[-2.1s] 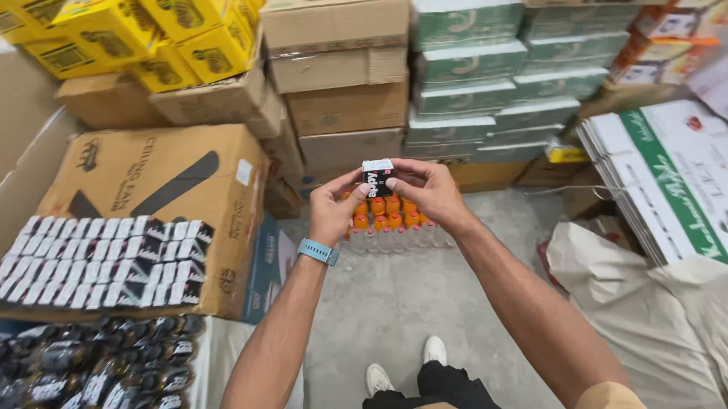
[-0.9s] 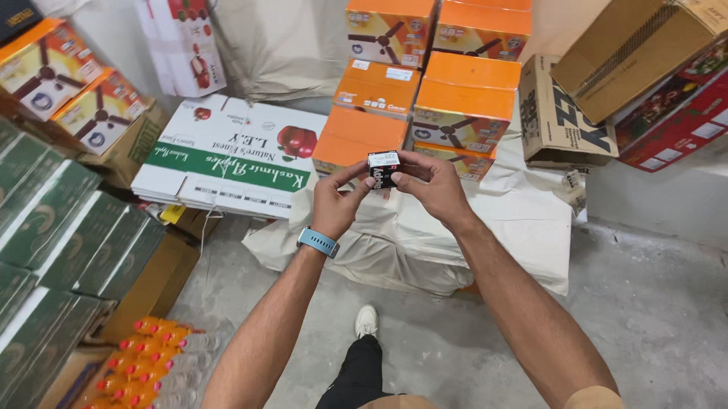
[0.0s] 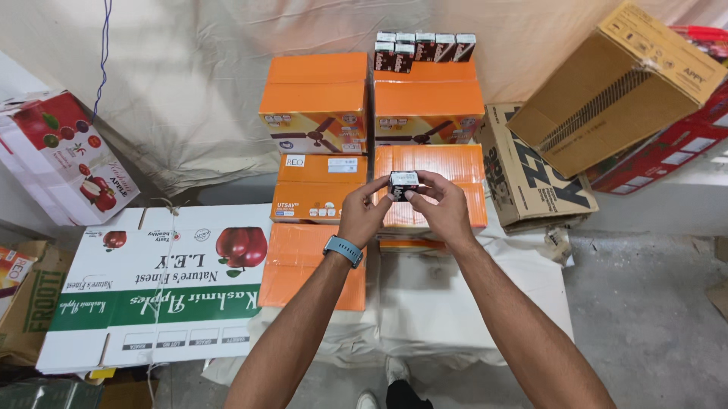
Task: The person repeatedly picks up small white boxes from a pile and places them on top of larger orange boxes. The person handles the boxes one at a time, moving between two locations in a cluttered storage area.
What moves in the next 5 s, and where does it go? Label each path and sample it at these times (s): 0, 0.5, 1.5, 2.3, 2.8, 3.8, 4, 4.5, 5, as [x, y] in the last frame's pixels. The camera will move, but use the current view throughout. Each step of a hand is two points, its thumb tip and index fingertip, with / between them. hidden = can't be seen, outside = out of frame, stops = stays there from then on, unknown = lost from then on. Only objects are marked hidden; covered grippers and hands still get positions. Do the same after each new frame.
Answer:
small black and white Appy juice carton: [404, 185] [427, 101] [426, 59] stops
left hand: [387, 195]/[387, 177] [421, 120]/[412, 103] [426, 85]/[413, 71] [295, 186]/[277, 143] outside unknown
right hand: [408, 197]/[415, 174] [428, 114]/[432, 94] [435, 78]/[435, 68] [332, 154]/[315, 128] outside unknown

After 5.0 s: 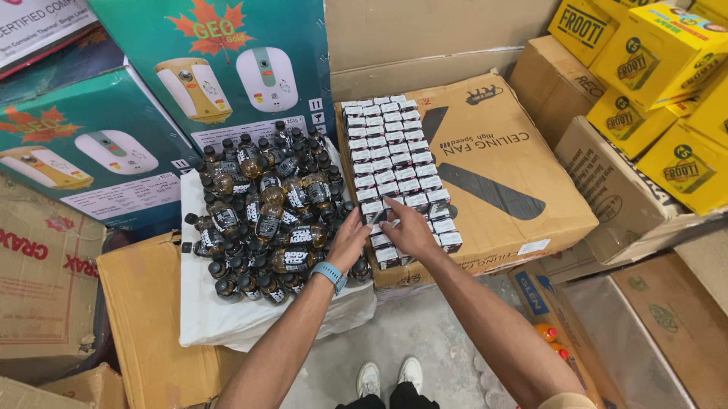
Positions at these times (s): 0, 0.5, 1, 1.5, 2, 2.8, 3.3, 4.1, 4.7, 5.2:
small black and white Appy juice carton: [372, 211] [371, 209] [426, 218] outside outside hidden hidden hidden hidden hidden
left hand: [372, 226]/[356, 210] [374, 231]/[351, 200] [412, 227]/[411, 194] outside/[566, 403] outside unknown
right hand: [382, 227]/[385, 199] [380, 217]/[382, 198] [432, 227]/[444, 196] outside unknown

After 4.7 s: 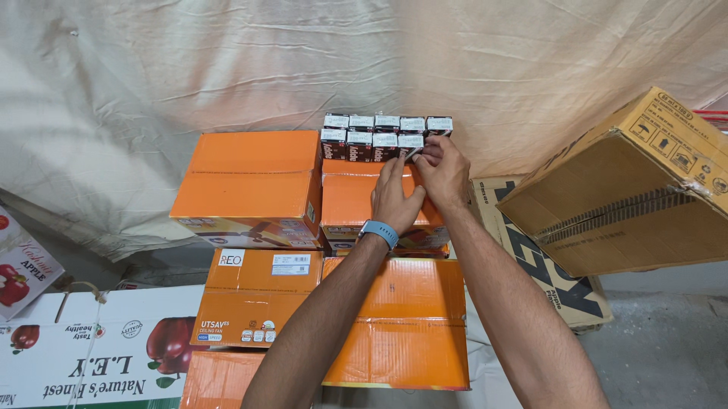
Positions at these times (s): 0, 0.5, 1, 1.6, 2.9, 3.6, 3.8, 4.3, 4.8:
left hand: [420, 190]/[404, 156] [395, 219]/[378, 169] [276, 384]/[250, 306] outside unknown
right hand: [415, 157]/[426, 137] [420, 190]/[421, 164] [347, 321]/[336, 267] outside unknown

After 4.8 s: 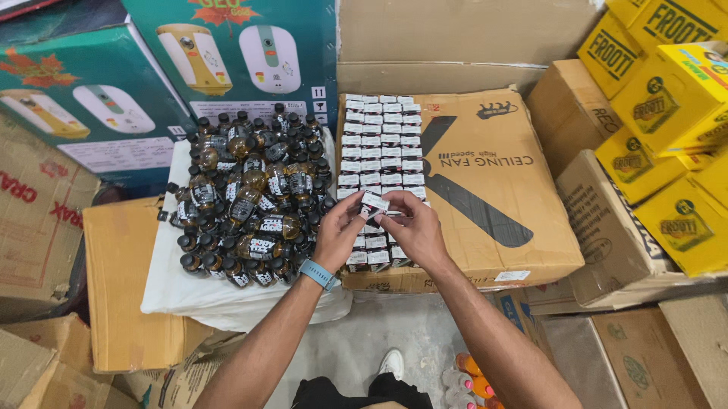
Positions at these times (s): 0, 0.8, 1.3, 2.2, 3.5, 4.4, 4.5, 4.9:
small black and white Appy juice carton: [373, 206] outside outside hidden hidden hidden hidden hidden
left hand: [364, 215]/[364, 190] outside/[488, 383] outside unknown
right hand: [379, 221]/[385, 194] outside outside unknown

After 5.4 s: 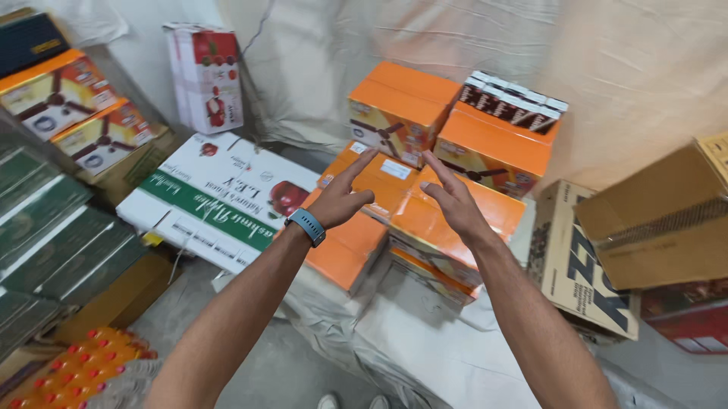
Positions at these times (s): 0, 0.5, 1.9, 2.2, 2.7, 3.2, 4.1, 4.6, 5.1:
small black and white Appy juice carton: hidden hidden outside outside outside hidden outside outside [296, 321]
left hand: [370, 198]/[378, 148] [35, 361]/[9, 295] unknown
right hand: [423, 188]/[423, 154] [117, 297]/[94, 257] unknown

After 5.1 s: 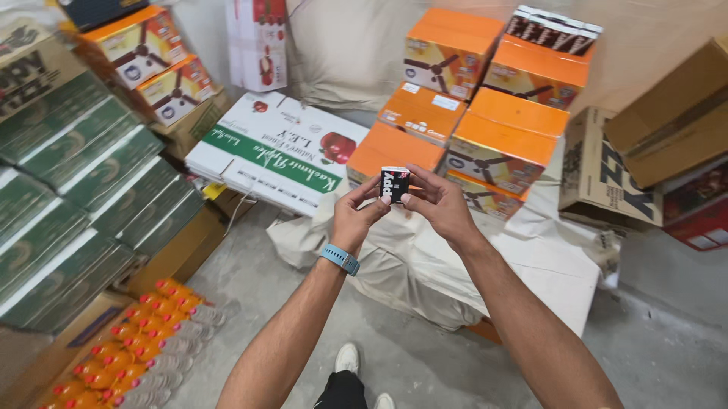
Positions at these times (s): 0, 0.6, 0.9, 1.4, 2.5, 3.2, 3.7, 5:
small black and white Appy juice carton: [395, 185] [494, 125] [502, 101] [521, 35] [510, 33] [510, 33] hidden hidden
left hand: [391, 198]/[379, 175] [486, 133]/[485, 114] [494, 109]/[492, 95] [518, 43]/[516, 28] [474, 58]/[486, 30] [321, 113]/[319, 76] outside outside
right hand: [401, 200]/[407, 164] [491, 131]/[505, 115] [501, 110]/[517, 98] [519, 49]/[528, 39] [514, 55]/[519, 35] [367, 89]/[363, 64] [90, 231]/[63, 201] outside

